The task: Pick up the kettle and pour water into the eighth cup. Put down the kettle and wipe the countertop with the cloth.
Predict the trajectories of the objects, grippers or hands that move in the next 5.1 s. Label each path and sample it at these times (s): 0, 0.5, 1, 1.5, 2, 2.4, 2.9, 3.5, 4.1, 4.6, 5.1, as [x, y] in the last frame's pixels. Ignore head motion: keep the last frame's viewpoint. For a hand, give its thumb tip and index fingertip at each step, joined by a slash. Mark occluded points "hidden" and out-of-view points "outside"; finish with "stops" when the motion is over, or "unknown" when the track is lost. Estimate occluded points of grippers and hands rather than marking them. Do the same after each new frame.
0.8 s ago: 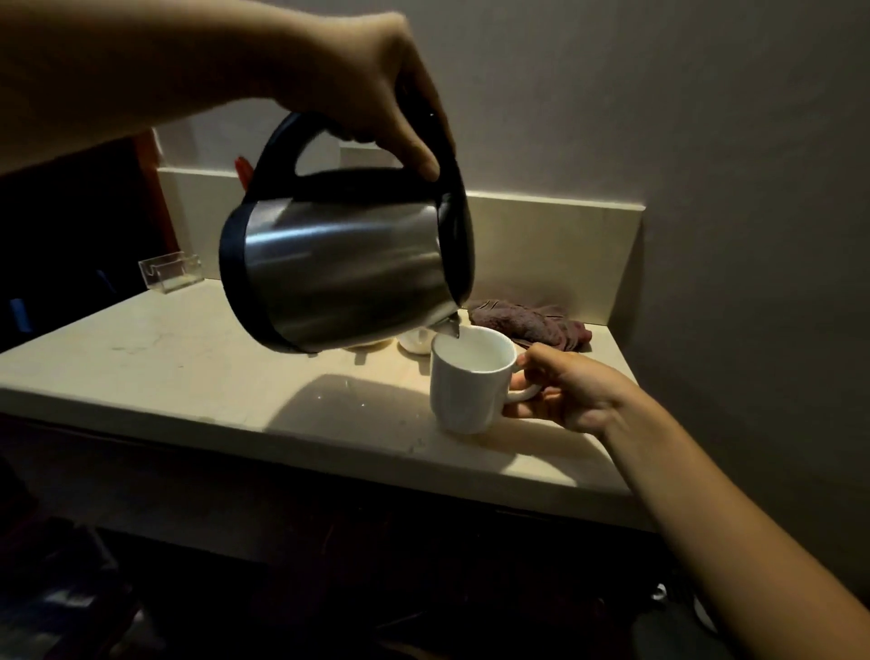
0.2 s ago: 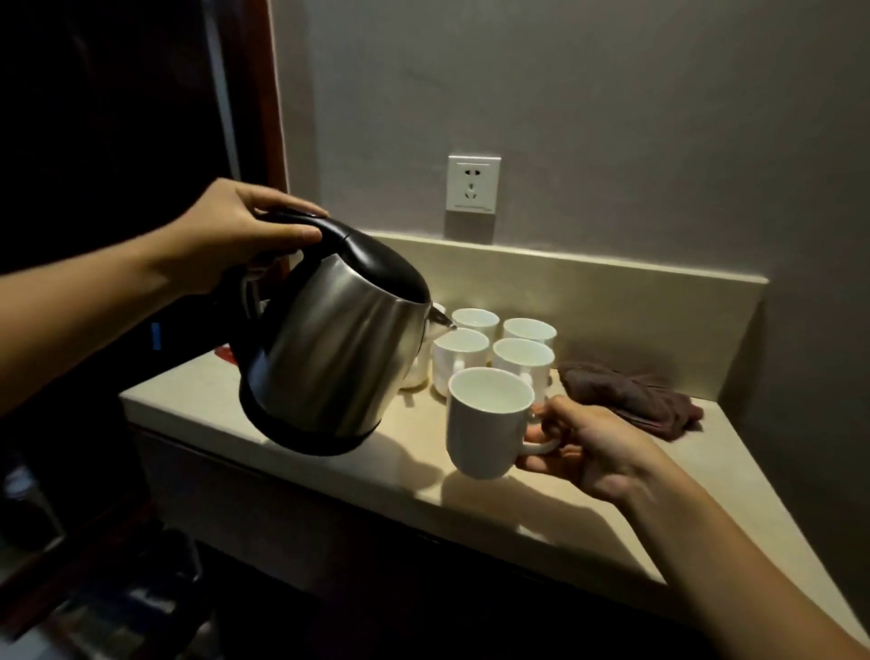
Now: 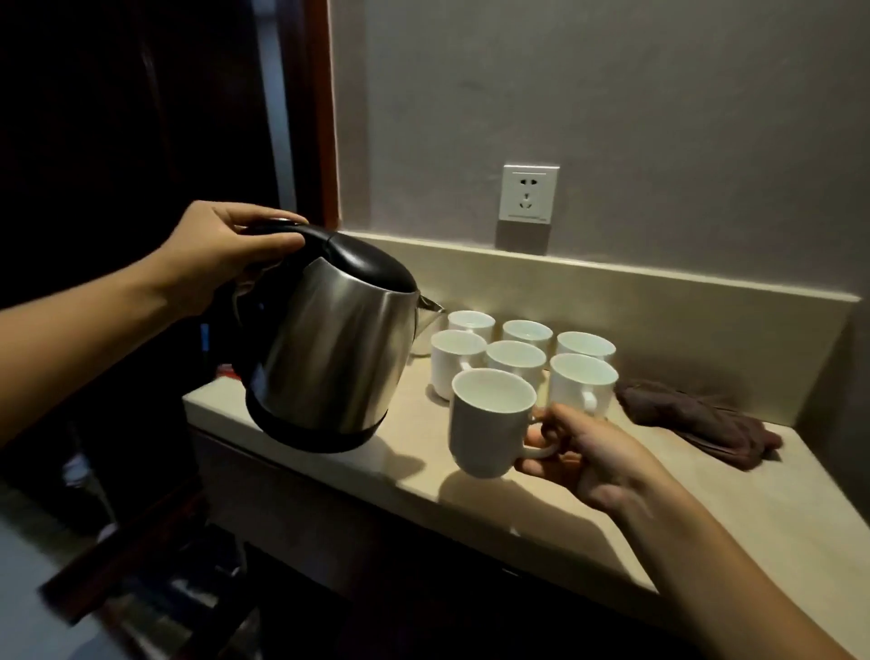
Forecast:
stainless steel kettle with black handle: [330, 340] [276, 290] [313, 295] [355, 301] [364, 310] [366, 310] [365, 311] [355, 302] stops
white ceramic cup: [489, 422] [387, 369] [401, 365] [400, 358] stops
dark brown cloth: [700, 423] [700, 423] [700, 423] [700, 423] [700, 423] [700, 423] [700, 423] [700, 423] [698, 415] [675, 472] [509, 454]
left hand: [298, 242]/[308, 223] [223, 213]/[224, 199] [266, 234]/[269, 224] [309, 247]/[309, 236] [329, 257]/[329, 245] [327, 261]/[328, 247] [327, 261]/[329, 249] [384, 298]/[378, 225] [478, 469]/[498, 394] [415, 511]/[424, 454] [381, 517]/[393, 463]
right hand: [528, 414]/[528, 424] [395, 367]/[390, 372] [394, 360]/[397, 366] [396, 352]/[386, 358] [398, 345]/[392, 351] [398, 345]/[389, 351] [394, 345]/[389, 357] [469, 345]/[490, 341] [624, 413]/[647, 378] [655, 500]/[634, 446] [476, 464]/[447, 411]

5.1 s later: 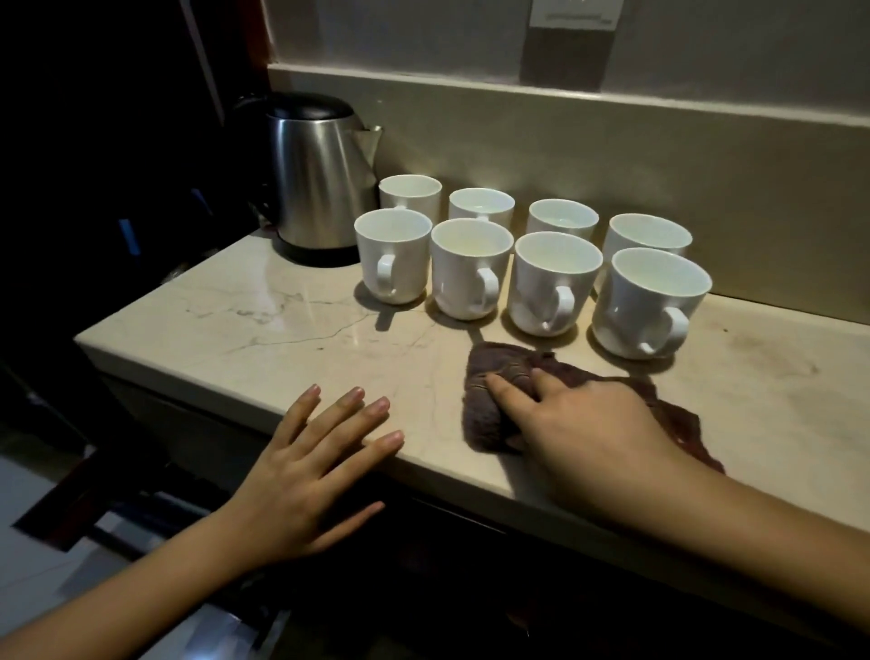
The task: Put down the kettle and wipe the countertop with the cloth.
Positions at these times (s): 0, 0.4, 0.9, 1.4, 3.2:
dark brown cloth: [564, 406] [392, 362] [854, 457] [418, 379] [727, 313]
left hand: [386, 488]/[397, 420] [351, 474]/[358, 430] [341, 476]/[365, 422] [311, 450]/[318, 409] [431, 419]/[420, 403]
right hand: [517, 421]/[471, 347] [345, 371]/[332, 326] [834, 495]/[827, 416] [357, 381]/[351, 349] [730, 323]/[703, 287]

